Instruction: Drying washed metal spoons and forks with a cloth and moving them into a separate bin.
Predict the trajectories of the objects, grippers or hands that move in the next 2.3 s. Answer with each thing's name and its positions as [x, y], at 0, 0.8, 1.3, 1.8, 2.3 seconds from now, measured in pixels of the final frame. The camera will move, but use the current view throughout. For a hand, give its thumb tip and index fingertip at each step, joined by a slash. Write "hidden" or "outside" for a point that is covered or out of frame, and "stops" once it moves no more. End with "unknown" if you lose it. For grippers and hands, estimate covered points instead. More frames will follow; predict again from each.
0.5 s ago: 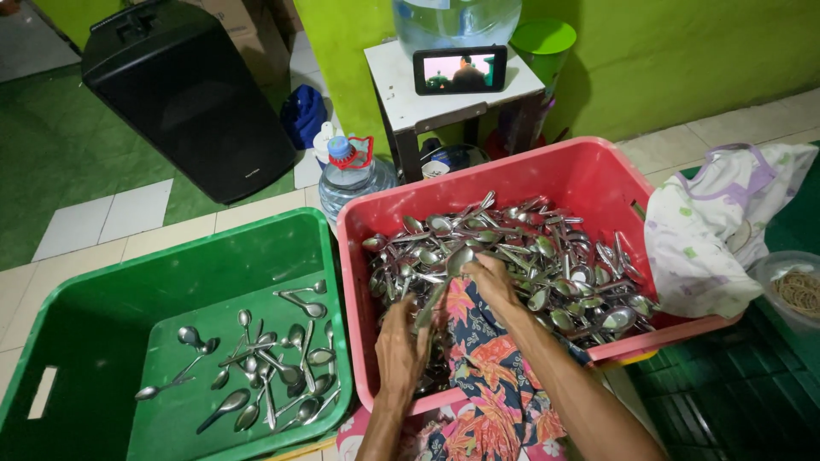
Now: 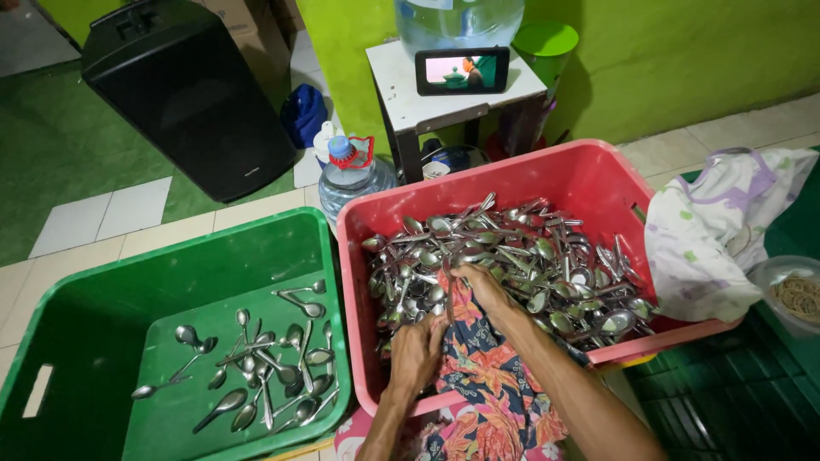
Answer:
floral cloth: [489, 369] [498, 387] stops
metal spoon: [448, 295] [435, 335] [418, 308] [406, 308] hidden
left hand: [446, 320]/[445, 336] [408, 301]/[420, 293] [404, 299]/[414, 293] [391, 299]/[395, 287] [404, 293]/[399, 295]
right hand: [456, 272]/[453, 270] [433, 309]/[437, 312] [415, 301]/[415, 289] [430, 321]/[413, 303] [424, 315]/[434, 312]

